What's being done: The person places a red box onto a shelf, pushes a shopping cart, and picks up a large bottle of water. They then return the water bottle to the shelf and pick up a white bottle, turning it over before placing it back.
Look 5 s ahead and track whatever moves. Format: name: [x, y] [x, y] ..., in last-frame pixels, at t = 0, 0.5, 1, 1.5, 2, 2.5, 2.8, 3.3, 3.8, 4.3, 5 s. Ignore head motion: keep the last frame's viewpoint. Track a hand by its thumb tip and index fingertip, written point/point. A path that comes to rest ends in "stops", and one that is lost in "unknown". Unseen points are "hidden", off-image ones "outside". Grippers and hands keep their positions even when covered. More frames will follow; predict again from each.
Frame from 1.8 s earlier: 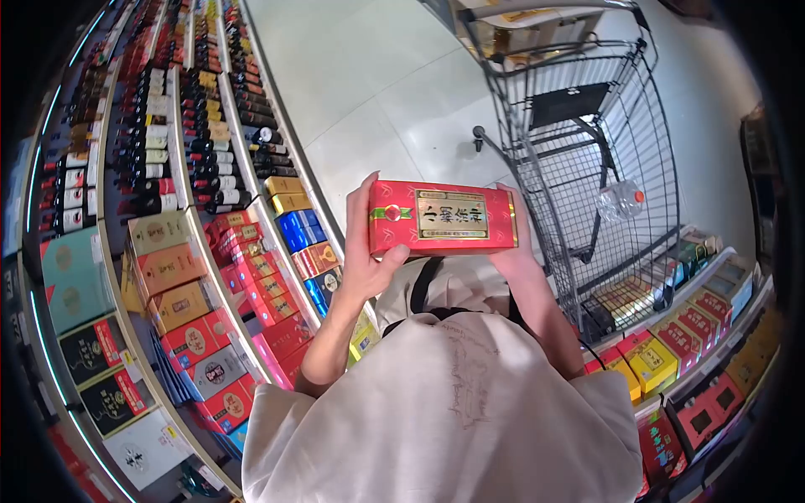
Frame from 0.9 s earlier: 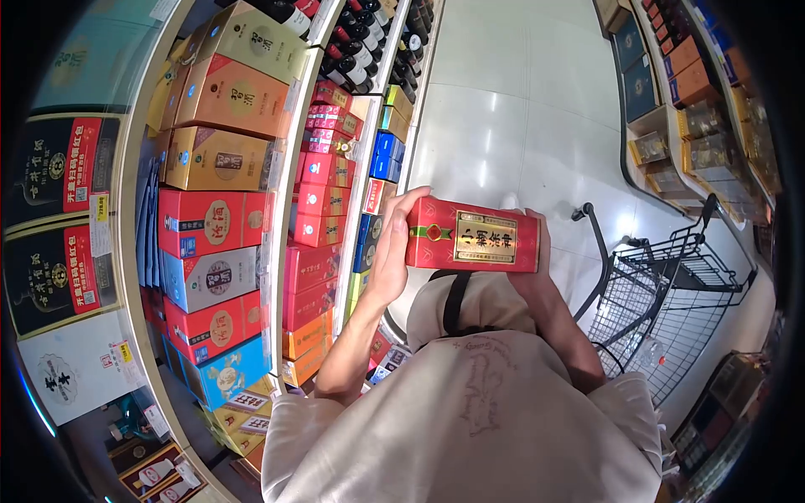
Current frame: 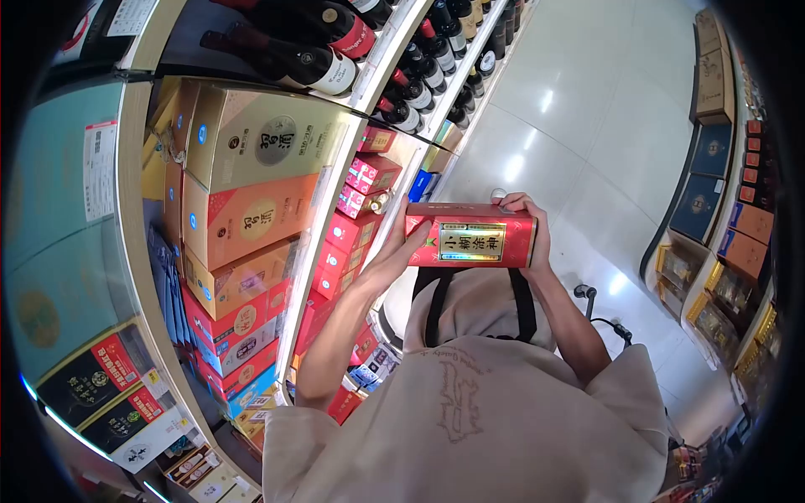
red liquor box: [469, 236] [432, 171] [398, 153] [389, 157] [386, 152] stops
left hand: [427, 224]/[402, 199] [420, 161]/[385, 149] [411, 159]/[366, 130] [400, 163]/[364, 140] [396, 156]/[367, 139] [399, 153]/[368, 135] [398, 152]/[371, 137] [398, 149]/[373, 136] [402, 163]/[382, 148] [491, 247]/[501, 250] [535, 328]/[534, 338]
right hand: [528, 205]/[508, 213] [480, 137]/[459, 145] [428, 136]/[417, 148] [413, 141]/[402, 152] [405, 142]/[397, 153] [405, 141]/[397, 147] [402, 139]/[396, 145] [399, 138]/[393, 146] [436, 151]/[417, 167] [525, 180]/[500, 184] [528, 345]/[522, 336]

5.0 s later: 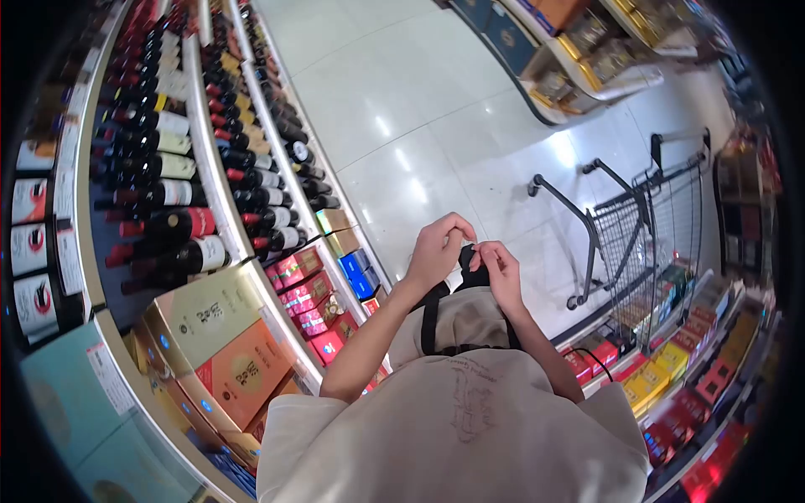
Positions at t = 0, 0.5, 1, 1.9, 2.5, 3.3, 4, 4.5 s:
metal shopping cart: [639, 239] [639, 239] [647, 222] [619, 240] [592, 227] [536, 200] [479, 154] [445, 120]
left hand: [458, 230]/[468, 236] [527, 245]/[538, 251] [550, 274]/[559, 276] [534, 328]/[544, 332] [526, 255]/[506, 238] [461, 287]/[458, 287] [457, 286]/[447, 280] [533, 249]/[527, 239]
right hand: [485, 247]/[475, 250] [650, 221]/[643, 213] [655, 137]/[646, 144] [570, 256]/[571, 265] [485, 326]/[498, 322] [447, 371]/[466, 355] [497, 361]/[504, 333] [571, 291]/[569, 270]

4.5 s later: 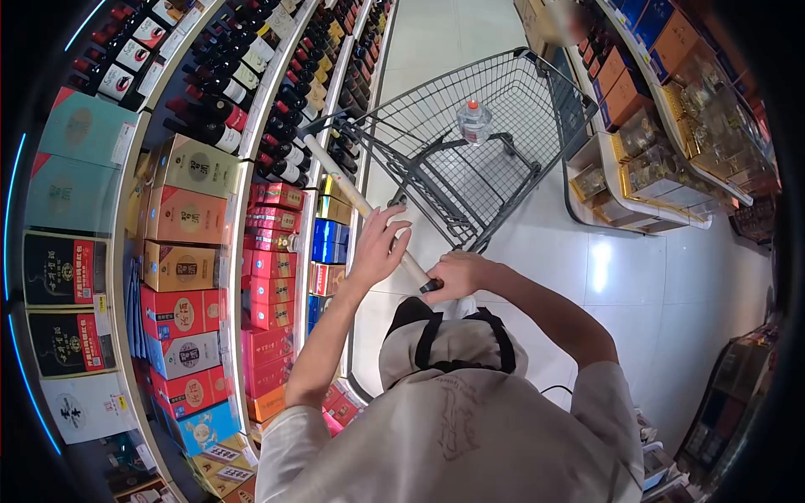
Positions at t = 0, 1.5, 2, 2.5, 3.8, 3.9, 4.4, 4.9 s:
metal shopping cart: [459, 151] outside outside outside outside outside outside outside
left hand: [406, 233]/[405, 222] [415, 41]/[413, 42] outside outside outside outside outside outside
right hand: [431, 300]/[446, 287] [507, 47]/[507, 46] outside outside outside outside outside outside

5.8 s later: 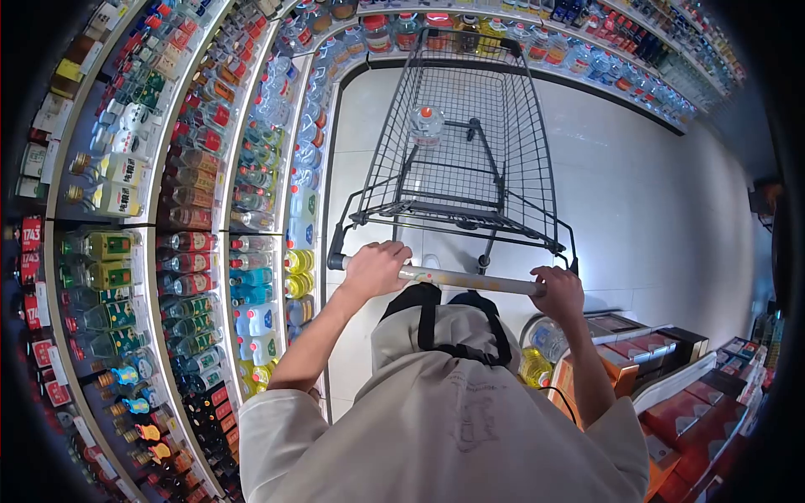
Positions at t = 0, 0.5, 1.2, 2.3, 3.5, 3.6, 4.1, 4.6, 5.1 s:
metal shopping cart: [460, 145] [460, 92] [462, 72] [453, 23] [456, 28] [456, 28] [458, 27] stops
large clear bottle with orange cap: [425, 126] [425, 126] [425, 126] [425, 126] [498, 60] [498, 62] [503, 76] [483, 71] [462, 33]
left hand: [404, 273]/[403, 259] [388, 152]/[388, 143] [357, 51]/[368, 32] outside outside outside outside outside outside
right hand: [536, 289]/[535, 276] [503, 193]/[511, 184] [437, 101]/[445, 113] outside/[354, 7] [487, 53]/[505, 47] [489, 56]/[505, 47] [503, 64]/[512, 64] [484, 51]/[500, 58] outside

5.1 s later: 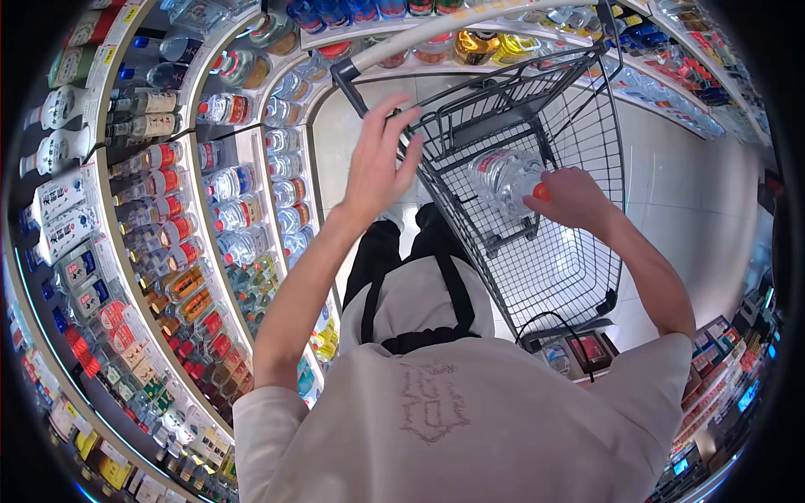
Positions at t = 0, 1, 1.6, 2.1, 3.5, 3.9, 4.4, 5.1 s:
large clear bottle with orange cap: [508, 182] [318, 294] [198, 283] [198, 260] [218, 293] [233, 272] [193, 214] [237, 155]
left hand: [419, 138]/[418, 108] [319, 252]/[349, 222] [216, 282]/[216, 251] [199, 290]/[207, 264] [196, 305]/[185, 272] [138, 283]/[146, 232] [162, 188]/[170, 181] [207, 158]/[203, 160]
right hand: [531, 202]/[557, 199] [325, 344]/[328, 303] [219, 322]/[191, 259] [201, 243]/[206, 235] [233, 270]/[228, 284] [232, 250]/[228, 264] [215, 178]/[209, 197] [268, 128]/[259, 143]

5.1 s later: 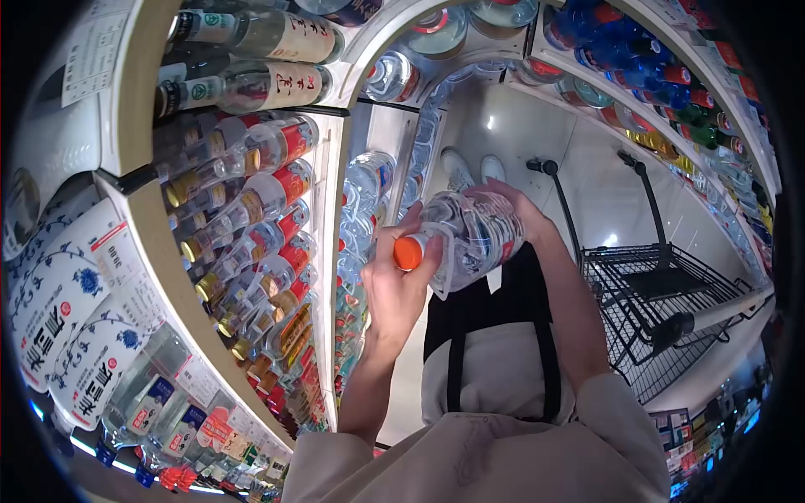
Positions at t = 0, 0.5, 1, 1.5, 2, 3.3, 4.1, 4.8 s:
large clear bottle with orange cap: [465, 236] [423, 165] [431, 153] [409, 148] [382, 137] [368, 127] [372, 129] [375, 127]
left hand: [434, 244]/[414, 233] [417, 175]/[400, 167] [439, 180]/[419, 147] [426, 173]/[395, 142] [387, 147]/[356, 139] [345, 126]/[340, 125] [359, 133]/[345, 125] [373, 155]/[341, 152]
right hand: [489, 180]/[467, 192] [455, 142]/[441, 154] [457, 124]/[438, 138] [431, 111]/[428, 124] [405, 139]/[402, 148] [382, 127]/[377, 140] [392, 138]/[394, 150] [430, 170]/[423, 173]

